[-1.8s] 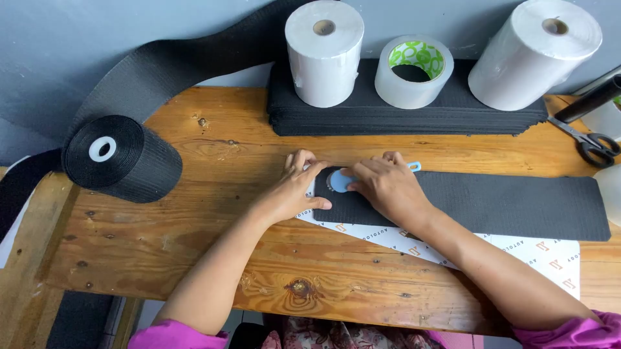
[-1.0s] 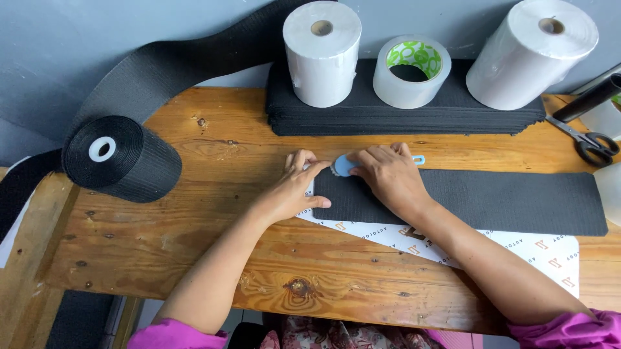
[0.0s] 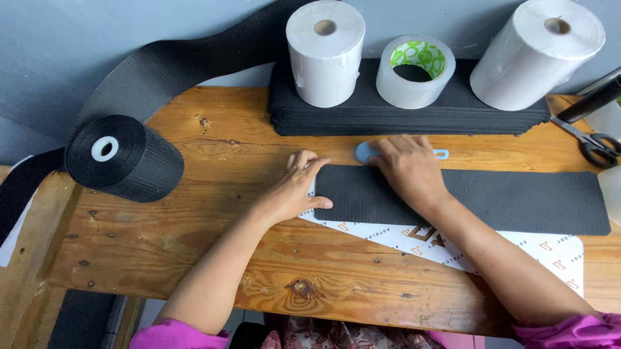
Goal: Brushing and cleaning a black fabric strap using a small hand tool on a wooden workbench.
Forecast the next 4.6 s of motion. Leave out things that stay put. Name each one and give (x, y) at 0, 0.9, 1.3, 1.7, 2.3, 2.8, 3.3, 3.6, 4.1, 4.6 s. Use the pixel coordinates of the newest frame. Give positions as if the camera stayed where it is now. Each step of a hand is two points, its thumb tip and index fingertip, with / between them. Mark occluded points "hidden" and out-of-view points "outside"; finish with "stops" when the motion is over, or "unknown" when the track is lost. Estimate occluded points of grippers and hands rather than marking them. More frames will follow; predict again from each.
small light blue brush: (386, 153) (365, 166) (372, 167) (373, 168) (375, 169) (372, 166) (365, 169) (373, 158) (363, 172) (357, 181)
black fabric strap piece: (460, 200) (459, 199) (460, 202) (462, 207) (457, 184) (458, 186) (458, 188) (458, 189) stops
right hand: (373, 161)/(373, 148) (350, 172)/(359, 173) (359, 176)/(361, 168) (364, 178)/(363, 172) (361, 179)/(363, 172) (361, 171)/(363, 164) (353, 175)/(356, 167) (361, 164)/(365, 156) (349, 178)/(353, 170) (344, 188)/(347, 183)

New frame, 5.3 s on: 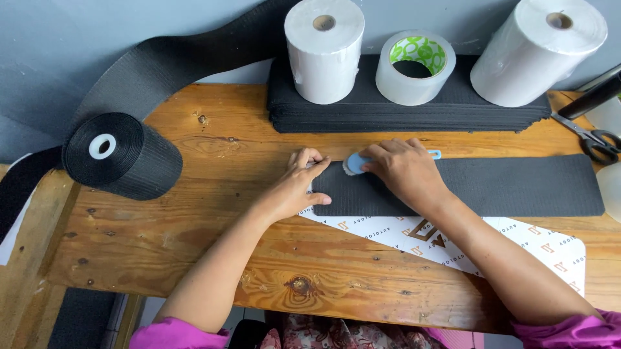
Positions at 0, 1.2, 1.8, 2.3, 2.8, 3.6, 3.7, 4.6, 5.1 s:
small light blue brush: (376, 161) (374, 158) (343, 173) (376, 150) (370, 157) (369, 163) (357, 179) (373, 177) (356, 203)
left hand: (331, 203)/(328, 162) (329, 201)/(314, 160) (331, 201)/(316, 162) (331, 199)/(317, 159) (329, 199)/(323, 158) (327, 198)/(322, 163) (327, 199)/(322, 163) (328, 214)/(323, 161) (325, 216)/(324, 159)
right hand: (366, 164)/(370, 159) (362, 164)/(362, 150) (329, 181)/(332, 171) (363, 155)/(364, 147) (360, 164)/(362, 154) (357, 171)/(360, 161) (345, 186)/(347, 179) (362, 183)/(361, 175) (344, 211)/(341, 199)

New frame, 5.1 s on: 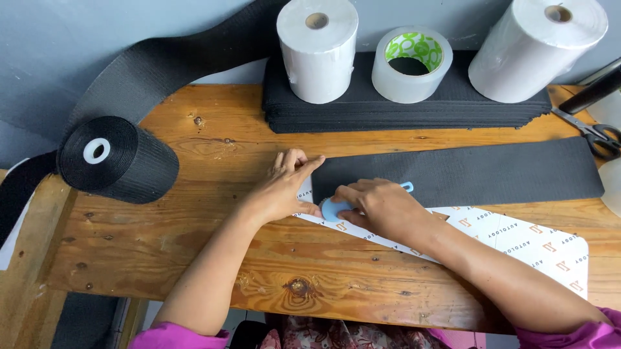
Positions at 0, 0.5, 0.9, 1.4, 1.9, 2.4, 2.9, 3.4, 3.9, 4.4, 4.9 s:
small light blue brush: (354, 204) (359, 185) (347, 197) (365, 179) (377, 172) (379, 165) (359, 176) (366, 164) (356, 171) (350, 178) (386, 149)
left hand: (323, 217)/(322, 159) (324, 217)/(320, 162) (323, 224)/(323, 158) (323, 227)/(324, 164) (318, 205)/(314, 149) (327, 196)/(319, 151) (328, 202)/(322, 155) (327, 201)/(324, 154) (326, 200)/(324, 154) (325, 202)/(323, 155) (323, 206)/(320, 154)
right hand: (342, 212)/(338, 200) (347, 191)/(345, 178) (333, 201)/(332, 193) (355, 185)/(353, 175) (368, 178)/(366, 167) (371, 169)/(373, 160) (350, 182)/(350, 170) (357, 169)/(359, 158) (346, 176)/(349, 167) (338, 181)/(341, 171) (375, 153)/(381, 138)

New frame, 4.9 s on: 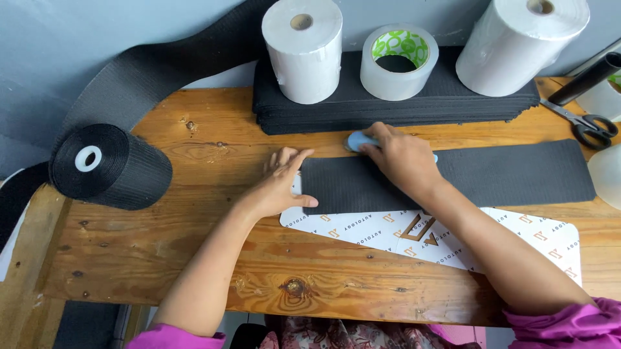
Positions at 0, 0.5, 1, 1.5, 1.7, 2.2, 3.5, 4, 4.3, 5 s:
small light blue brush: (377, 145) (350, 159) (351, 152) (346, 166) (354, 152) (349, 157) (346, 165) (350, 157) (340, 173) (361, 147)
black fabric strap piece: (447, 178) (439, 181) (440, 181) (441, 180) (441, 177) (441, 178) (442, 181) (441, 179) (442, 180) (433, 179)
left hand: (317, 205)/(312, 153) (315, 177)/(315, 147) (314, 162)/(318, 150) (312, 161)/(317, 149) (313, 161)/(317, 150) (312, 162)/(316, 151) (308, 160)/(314, 150) (312, 162)/(317, 151) (309, 161)/(316, 149) (305, 154)/(310, 144)
right hand: (366, 150)/(371, 135) (344, 158)/(343, 145) (350, 155)/(348, 139) (335, 170)/(345, 159) (347, 159)/(353, 144) (341, 165)/(347, 153) (334, 171)/(336, 159) (341, 162)/(345, 150) (329, 180)/(334, 173) (358, 154)/(364, 140)

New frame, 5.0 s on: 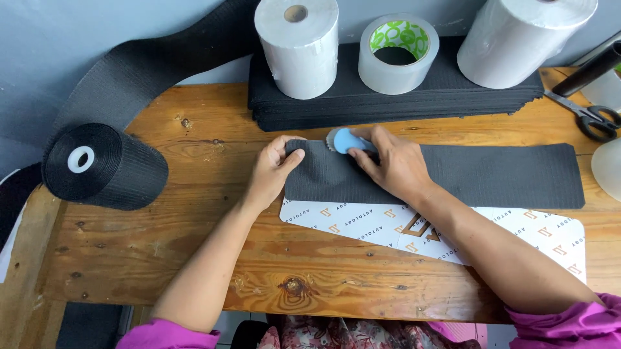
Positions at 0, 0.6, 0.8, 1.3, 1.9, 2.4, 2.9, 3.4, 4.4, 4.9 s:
small light blue brush: (359, 143) (347, 160) (356, 147) (341, 162) (350, 155) (352, 155) (345, 159) (339, 173) (340, 167) (354, 142)
black fabric strap piece: (433, 175) (428, 175) (425, 168) (431, 174) (430, 178) (429, 171) (432, 180) (436, 185) (438, 191) (437, 192)
left hand: (302, 152)/(307, 141) (300, 145)/(310, 145) (297, 144)/(308, 144) (302, 147)/(314, 148) (287, 147)/(302, 154) (294, 147)/(305, 160) (295, 148)/(304, 167) (303, 153)/(309, 169) (298, 147)/(302, 173) (299, 150)/(303, 173)
right hand: (356, 151)/(362, 136) (335, 169)/(341, 159) (350, 155)/(355, 142) (330, 169)/(333, 159) (339, 162)/(341, 151) (341, 162)/(344, 151) (334, 168)/(336, 159) (326, 180)/(328, 171) (326, 176)/(331, 165) (345, 149)/(349, 136)

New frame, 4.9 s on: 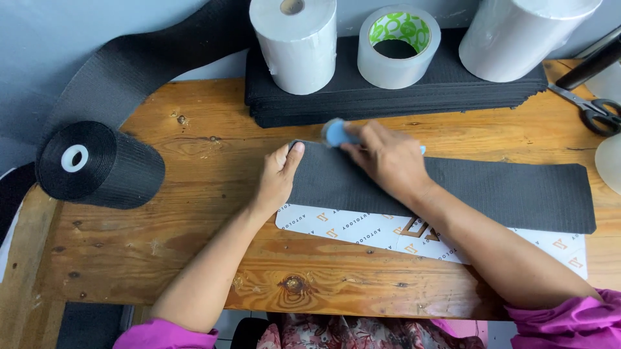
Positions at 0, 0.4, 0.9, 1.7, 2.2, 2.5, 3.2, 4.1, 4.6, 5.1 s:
small light blue brush: (355, 138) (359, 136) (350, 151) (345, 152) (346, 156) (348, 149) (344, 152) (351, 145) (359, 136) (350, 160)
black fabric strap piece: (440, 188) (436, 185) (435, 183) (437, 186) (437, 185) (437, 187) (438, 186) (437, 185) (425, 175) (405, 167)
left hand: (299, 146)/(303, 170) (295, 144)/(299, 164) (294, 138)/(305, 150) (304, 141)/(302, 166) (305, 145)/(303, 170) (307, 145)/(306, 171) (303, 141)/(301, 170) (301, 142)/(303, 165) (288, 136)/(291, 137) (295, 150)/(288, 130)
right hand: (346, 145)/(349, 132) (350, 144)/(359, 131) (343, 156)/(350, 135) (336, 162)/(344, 147) (336, 166)/(343, 157) (340, 158)/(347, 148) (337, 162)/(342, 152) (347, 153)/(353, 137) (351, 141)/(360, 128) (347, 164)/(342, 151)

